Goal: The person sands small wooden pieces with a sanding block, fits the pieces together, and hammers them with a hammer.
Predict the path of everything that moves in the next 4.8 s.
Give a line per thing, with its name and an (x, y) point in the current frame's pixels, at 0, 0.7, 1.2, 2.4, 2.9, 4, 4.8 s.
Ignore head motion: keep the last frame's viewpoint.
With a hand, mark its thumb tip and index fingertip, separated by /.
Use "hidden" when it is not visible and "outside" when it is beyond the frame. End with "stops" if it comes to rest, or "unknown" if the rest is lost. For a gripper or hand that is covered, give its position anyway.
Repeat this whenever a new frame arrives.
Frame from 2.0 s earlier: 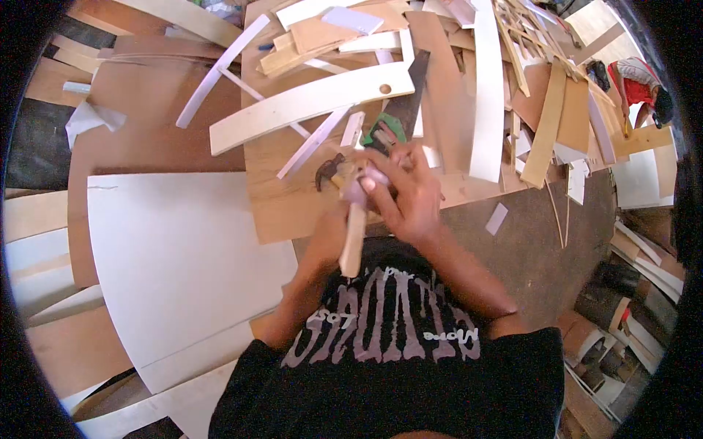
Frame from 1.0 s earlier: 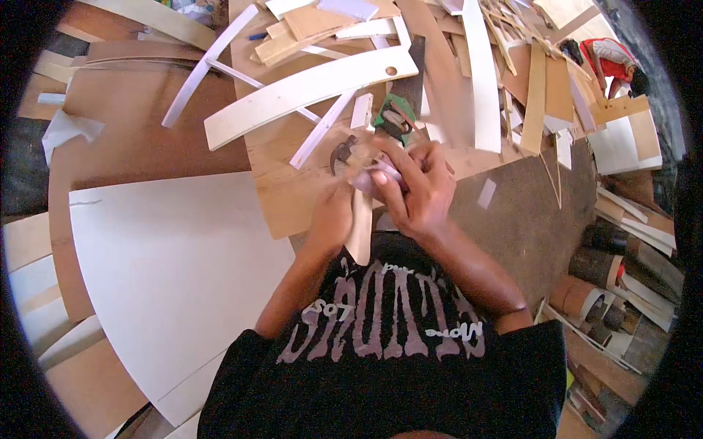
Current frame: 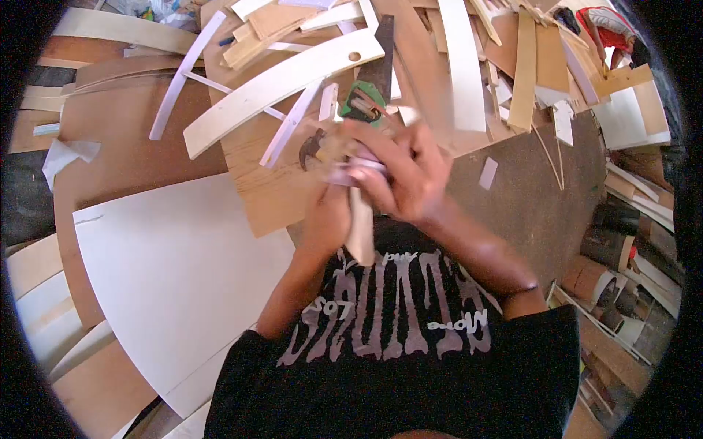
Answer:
small pale wooden piece: (360, 224) (435, 186) (437, 193) (462, 218) (417, 179) (339, 233) (309, 253)
purple-brown sanding block: (357, 162) (470, 135) (486, 145) (481, 160) (468, 147) (317, 190) (270, 201)
left hand: (342, 174)/(352, 168) (417, 139)/(416, 141) (419, 149)/(416, 145) (441, 163)/(430, 152) (385, 138)/(404, 146) (328, 188)/(328, 165) (291, 180)/(305, 170)
right hand: (359, 168)/(361, 127) (463, 142)/(471, 105) (477, 154)/(486, 118) (478, 176)/(488, 134) (458, 154)/(459, 127) (315, 195)/(314, 151) (276, 193)/(275, 155)

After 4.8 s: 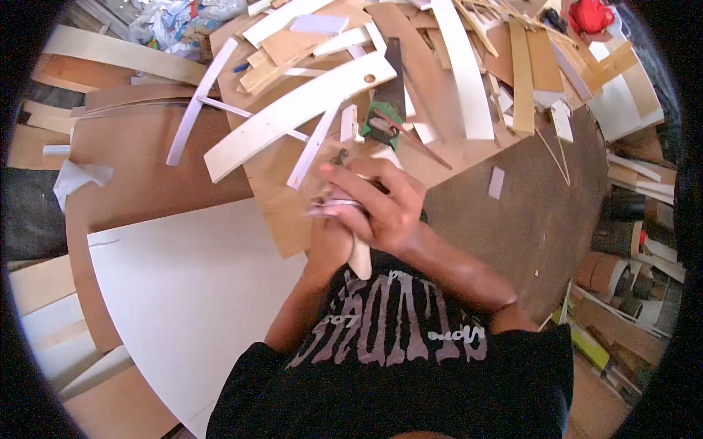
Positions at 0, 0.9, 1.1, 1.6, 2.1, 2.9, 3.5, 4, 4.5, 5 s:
small pale wooden piece: (360, 257) (421, 167) (459, 171) (490, 140) (480, 165) (429, 221) (377, 222) (373, 214) (395, 190) (451, 149)
purple-brown sanding block: (336, 203) (473, 171) (490, 145) (502, 124) (496, 137) (435, 150) (389, 152) (386, 149) (416, 141) (466, 122)
left hand: (342, 189)/(349, 181) (411, 146)/(419, 140) (447, 149)/(462, 161) (498, 149)/(484, 128) (486, 165)/(479, 152) (439, 200)/(432, 199) (387, 206)/(374, 205) (387, 198)/(374, 203) (406, 176)/(395, 180) (456, 132)/(446, 134)
right hand: (339, 196)/(341, 160) (475, 156)/(468, 150) (486, 138)/(477, 121) (496, 122)/(493, 115) (494, 125)/(483, 121) (427, 150)/(436, 131) (378, 157)/(395, 141) (376, 153)/(392, 146) (409, 141)/(421, 134) (464, 117)/(464, 116)

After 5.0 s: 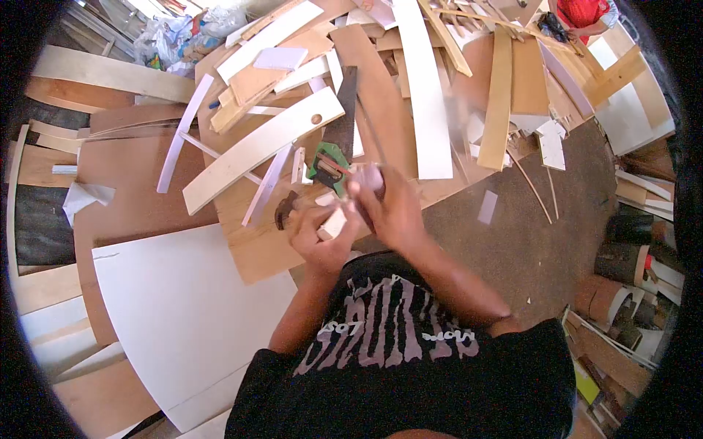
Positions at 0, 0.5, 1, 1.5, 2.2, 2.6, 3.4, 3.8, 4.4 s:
small pale wooden piece: (334, 222) (371, 207) (373, 209) (342, 224) (265, 246) (248, 232) (333, 252) (355, 222) (410, 218)
purple-brown sanding block: (366, 184) (409, 172) (411, 172) (363, 174) (271, 185) (309, 222) (348, 183) (389, 181) (450, 155)
left hand: (344, 201)/(329, 206) (386, 189)/(375, 193) (397, 192)/(387, 199) (359, 205)/(347, 211) (274, 229)/(262, 232) (253, 225)/(239, 223) (341, 240)/(339, 222) (372, 217)/(366, 198) (419, 213)/(415, 196)
right hand: (355, 183)/(371, 175) (398, 174)/(411, 165) (399, 165)/(407, 159) (352, 179)/(369, 172) (258, 201)/(287, 187) (291, 217)/(315, 196) (340, 182)/(361, 171) (380, 174)/(395, 161) (447, 150)/(449, 146)

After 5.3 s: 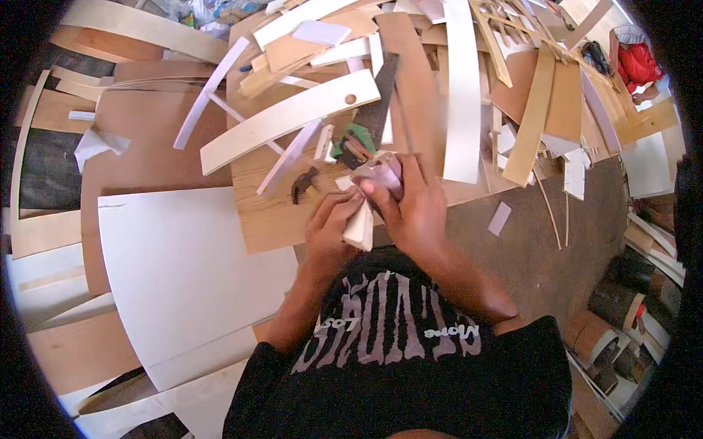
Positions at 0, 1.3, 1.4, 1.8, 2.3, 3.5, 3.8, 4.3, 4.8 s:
small pale wooden piece: (359, 222) (255, 248) (254, 244) (222, 237) (237, 246) (260, 241) (271, 249) (257, 242) (308, 223)
purple-brown sanding block: (380, 176) (277, 204) (270, 203) (306, 236) (270, 239) (270, 199) (273, 190) (337, 234) (344, 235)
left hand: (367, 216)/(360, 194) (270, 240)/(260, 232) (267, 235)/(253, 224) (238, 225)/(215, 219) (257, 239)/(239, 230) (266, 239)/(257, 227) (276, 246)/(268, 232) (265, 239)/(251, 230) (319, 228)/(312, 215)
right hand: (364, 179)/(388, 151) (258, 211)/(293, 192) (250, 208)/(285, 189) (284, 227)/(314, 217) (251, 236)/(287, 217) (256, 207)/(281, 193) (261, 197)/(288, 182) (318, 229)/(352, 225) (332, 234)/(359, 230)

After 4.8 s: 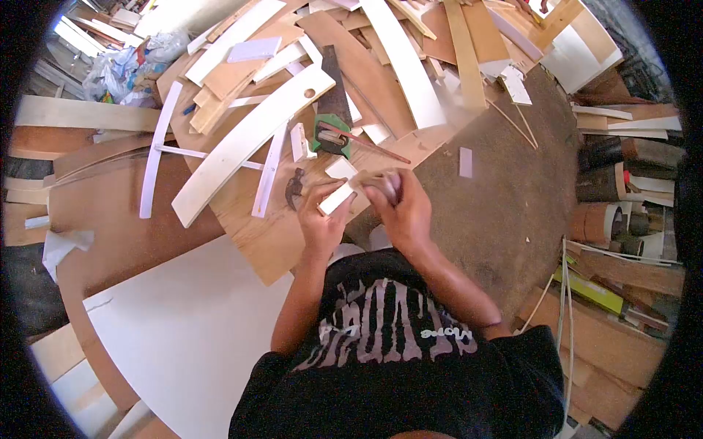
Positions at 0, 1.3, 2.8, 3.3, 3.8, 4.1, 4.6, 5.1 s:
small pale wooden piece: (337, 198) (384, 179) (385, 180) (384, 185) (384, 190) (384, 187) stops
purple-brown sanding block: (381, 187) (398, 164) (403, 162) (392, 163) (380, 153) (380, 155) (381, 152) (391, 161)
left hand: (350, 197)/(340, 186) (388, 177)/(384, 168) (390, 180)/(384, 171) (390, 182)/(385, 173) (391, 188)/(387, 180) (388, 183)/(383, 175) stops
right hand: (371, 190)/(391, 177) (395, 166)/(403, 158) (398, 164)/(404, 156) (386, 163)/(392, 154) (379, 157)/(385, 149) (379, 159)/(385, 150) (381, 157)/(385, 148) (387, 165)/(393, 158)

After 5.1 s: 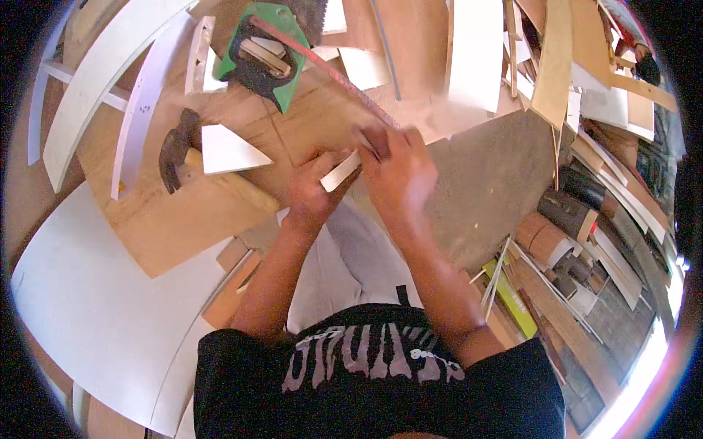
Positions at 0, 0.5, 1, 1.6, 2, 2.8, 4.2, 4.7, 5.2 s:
small pale wooden piece: (341, 171) (344, 170) (349, 171) (343, 172) (340, 174) (345, 172) outside outside (213, 403)
purple-brown sanding block: (373, 140) (384, 160) (395, 151) (378, 148) (363, 112) (379, 142) (512, 416) (485, 421) outside
left hand: (355, 173)/(350, 155) (360, 174)/(349, 160) (360, 171)/(354, 151) (358, 175)/(354, 157) (360, 175)/(358, 160) (361, 173)/(358, 160) outside unknown
right hand: (363, 144)/(380, 135) (377, 160)/(387, 155) (385, 151)/(400, 143) (369, 148)/(390, 146) (362, 133)/(382, 131) (370, 138)/(390, 135) (559, 411)/(540, 382) outside/(531, 377) outside

